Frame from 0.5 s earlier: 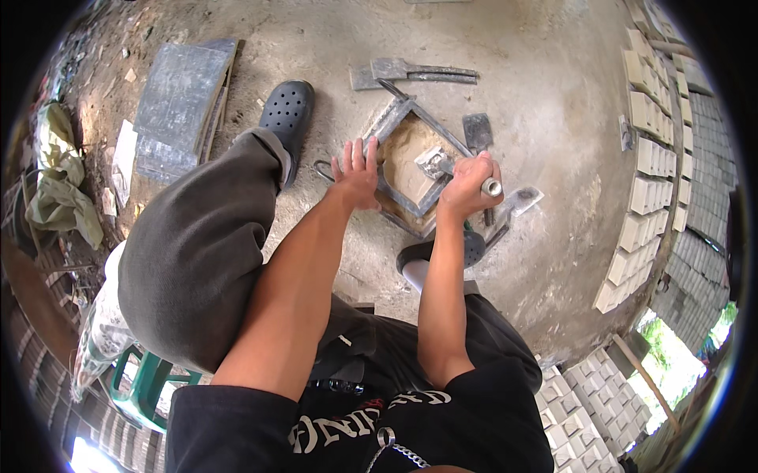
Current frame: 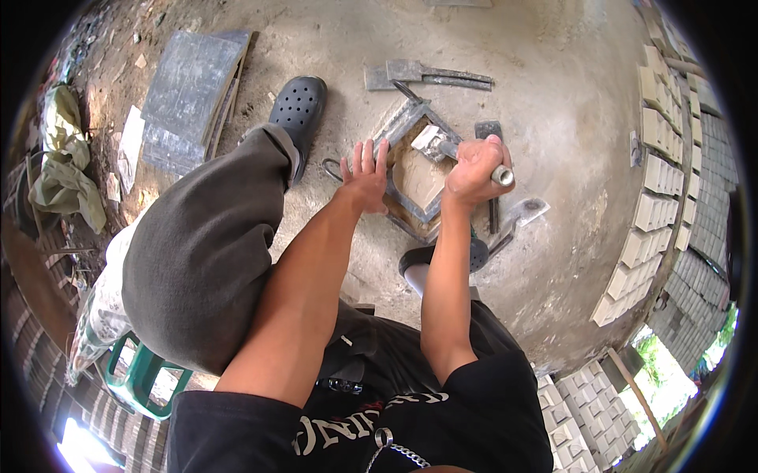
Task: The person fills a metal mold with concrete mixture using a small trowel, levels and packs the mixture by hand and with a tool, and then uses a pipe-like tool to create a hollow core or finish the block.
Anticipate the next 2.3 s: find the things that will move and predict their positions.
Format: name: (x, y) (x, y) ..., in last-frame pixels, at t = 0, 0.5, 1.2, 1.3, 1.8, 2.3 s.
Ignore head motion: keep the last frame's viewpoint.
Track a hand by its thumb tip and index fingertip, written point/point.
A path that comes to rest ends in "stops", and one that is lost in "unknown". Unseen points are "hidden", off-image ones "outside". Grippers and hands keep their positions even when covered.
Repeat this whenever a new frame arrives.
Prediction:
metal tamper with pipe handle: (463, 156) (460, 161) (457, 150) (459, 140) (460, 152) (454, 143)
right hand: (495, 139)/(470, 157) (482, 147)/(465, 170) (477, 130)/(464, 154) (479, 120)/(467, 143) (483, 136)/(465, 154) (456, 115)/(449, 139)

